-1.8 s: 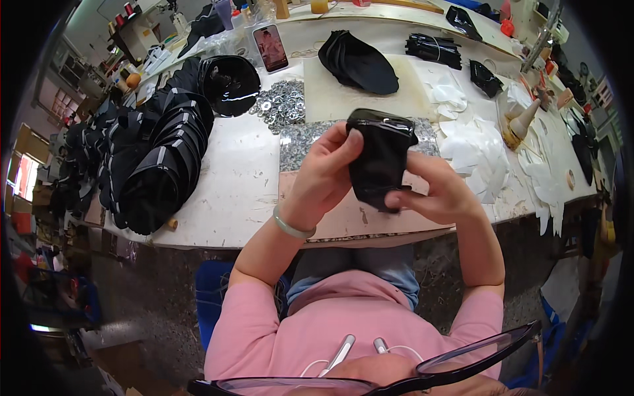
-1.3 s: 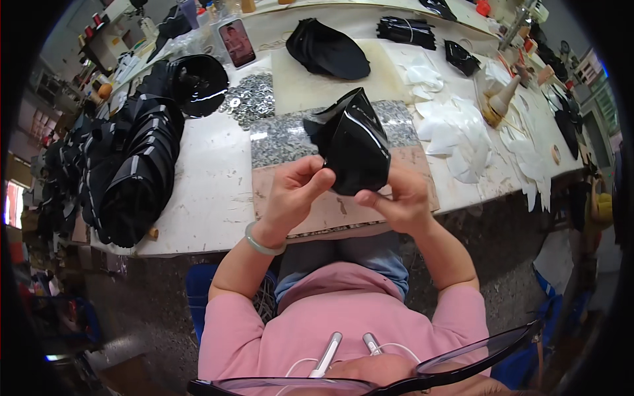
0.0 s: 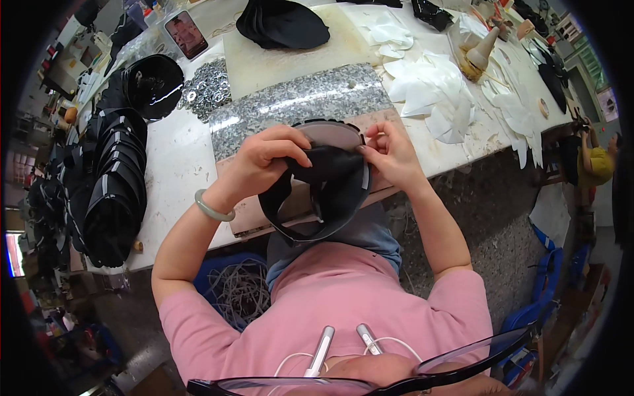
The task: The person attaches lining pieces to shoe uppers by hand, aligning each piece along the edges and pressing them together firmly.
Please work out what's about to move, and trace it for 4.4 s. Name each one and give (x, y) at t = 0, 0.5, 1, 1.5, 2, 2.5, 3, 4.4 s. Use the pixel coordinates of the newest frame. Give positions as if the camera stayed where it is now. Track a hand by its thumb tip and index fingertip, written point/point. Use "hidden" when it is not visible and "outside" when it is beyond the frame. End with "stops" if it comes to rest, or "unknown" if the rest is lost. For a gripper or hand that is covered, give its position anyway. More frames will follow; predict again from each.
black patent shoe upper: (317, 180) (330, 155) (321, 182) (307, 177) (308, 179) (317, 178) (317, 175) (333, 131)
left hand: (276, 166)/(304, 164) (300, 183)/(326, 180) (311, 160)/(305, 122) (279, 207)/(251, 150) (281, 213)/(284, 187) (303, 158)/(296, 141) (305, 154)/(306, 121) (321, 214)/(318, 200)
right hand: (362, 152)/(367, 138) (332, 107)/(337, 104) (319, 162)/(308, 116) (302, 141)/(307, 128) (303, 145)/(319, 129) (328, 152)/(340, 131) (349, 168)/(343, 139) (358, 138)/(368, 125)

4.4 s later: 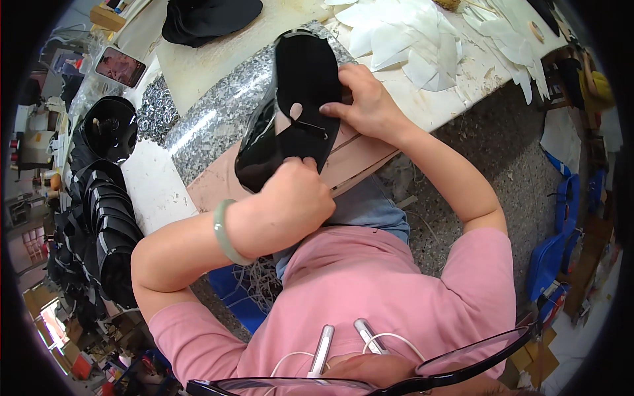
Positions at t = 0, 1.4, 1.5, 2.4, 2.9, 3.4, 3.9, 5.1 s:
black patent shoe upper: (292, 114) (282, 111) (282, 110) (258, 93) (223, 80) hidden outside outside
left hand: (302, 213)/(295, 198) (256, 93)/(249, 72) (257, 92)/(249, 71) (171, 137)/(191, 115) (218, 154)/(212, 130) (209, 116)/(210, 94) (125, 97)/(98, 93) (143, 156)/(131, 140)
right hand: (327, 110)/(335, 91) (303, 127)/(283, 101) (303, 135)/(279, 114) (255, 190)/(249, 174) (258, 81)/(248, 75) unknown

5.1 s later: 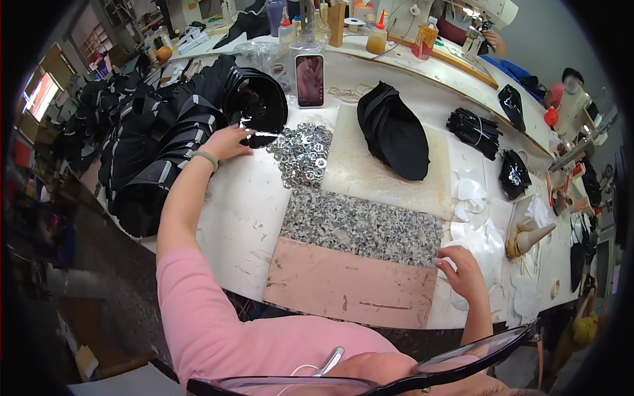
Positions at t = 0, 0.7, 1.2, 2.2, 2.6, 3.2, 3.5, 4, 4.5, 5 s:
black patent shoe upper with grey inner toe: (256, 107) (256, 106) (254, 105) (368, 178) (370, 251) stops
white half-moon toe lining piece: hidden hidden hidden hidden (477, 249) (482, 248) (485, 248) (358, 319) (354, 286) (353, 285)
left hand: (250, 153)/(252, 130) (263, 130)/(255, 115) (251, 118)/(251, 116) (283, 184)/(299, 177) (312, 315)/(318, 323) (463, 293)/(477, 272) (474, 241)/(472, 252) (339, 305)/(341, 305) (337, 270)/(339, 251) (336, 268)/(337, 249)
right hand: (439, 266)/(442, 254) (424, 311)/(428, 303) (418, 312)/(422, 303) (478, 270)/(490, 263) (483, 266)/(485, 260) (518, 225)/(517, 222) (513, 266)/(504, 265) (382, 327)/(382, 323) (373, 297)/(378, 288) (371, 295)/(376, 289)

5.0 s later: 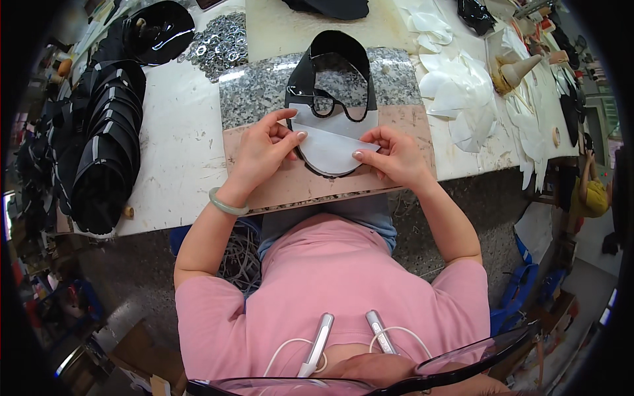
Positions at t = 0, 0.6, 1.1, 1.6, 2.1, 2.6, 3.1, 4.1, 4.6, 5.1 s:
black patent shoe upper with grey inner toe: (332, 104) (332, 104) (335, 104) (340, 52) (311, 126) (305, 126) (324, 126) (316, 121) (341, 112) (336, 109)
white half-moon toe lining piece: (332, 150) (325, 153) (322, 149) (319, 94) (281, 90) (278, 90) (301, 89) (275, 101) (298, 104) (295, 107)
long white heel lining piece: hidden hidden hidden hidden hidden (529, 148) (547, 215) (416, 169) (406, 161) (397, 161)
left hand: (302, 137)/(295, 117) (299, 140)/(292, 118) (277, 94)/(277, 87) (334, 53)/(337, 47) (264, 141)/(272, 129) (264, 162)/(263, 143) (286, 163)/(295, 131) (367, 170)/(367, 142) (368, 167)/(372, 132) (359, 172)/(366, 136)
right hand: (357, 154)/(361, 147) (351, 149)/(361, 136) (446, 143)/(445, 140) (528, 152)/(534, 154) (536, 153)/(540, 159) (538, 150)/(537, 153) (554, 218)/(555, 212) (422, 166)/(424, 149) (410, 164)/(415, 143) (399, 168)/(405, 146)

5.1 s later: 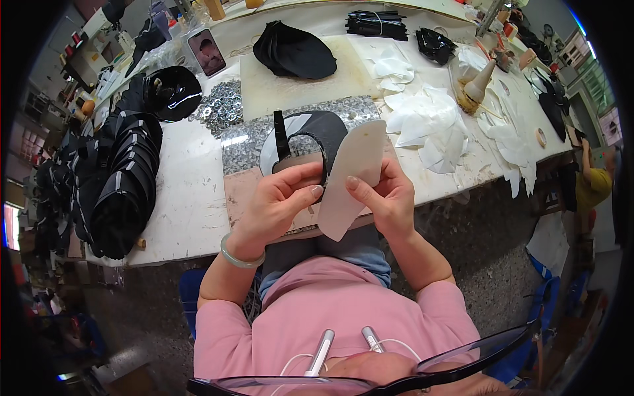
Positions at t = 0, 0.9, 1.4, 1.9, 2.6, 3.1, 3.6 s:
black patent shoe upper with grey inner toe: (303, 148) (275, 173) (245, 191) (247, 196) (253, 193) (307, 181) (301, 176)
white half-moon toe lining piece: (269, 148) (237, 146) (220, 146) (226, 148) (254, 143) (273, 141) hidden
long white heel lining piece: (351, 179) (304, 211) (274, 232) (273, 242) (284, 234) (337, 226) (329, 206)
left hand: (319, 192)/(326, 165) (291, 233)/(291, 213) (265, 243)/(262, 225) (261, 239)/(265, 235) (277, 226)/(284, 227) (323, 215)/(324, 235) (328, 216)/(326, 215)
right hand: (352, 184)/(358, 167) (307, 220)/(315, 165) (274, 238)/(267, 204) (272, 233)/(283, 230) (276, 222)/(291, 214) (324, 235)/(337, 209) (380, 209)/(372, 186)

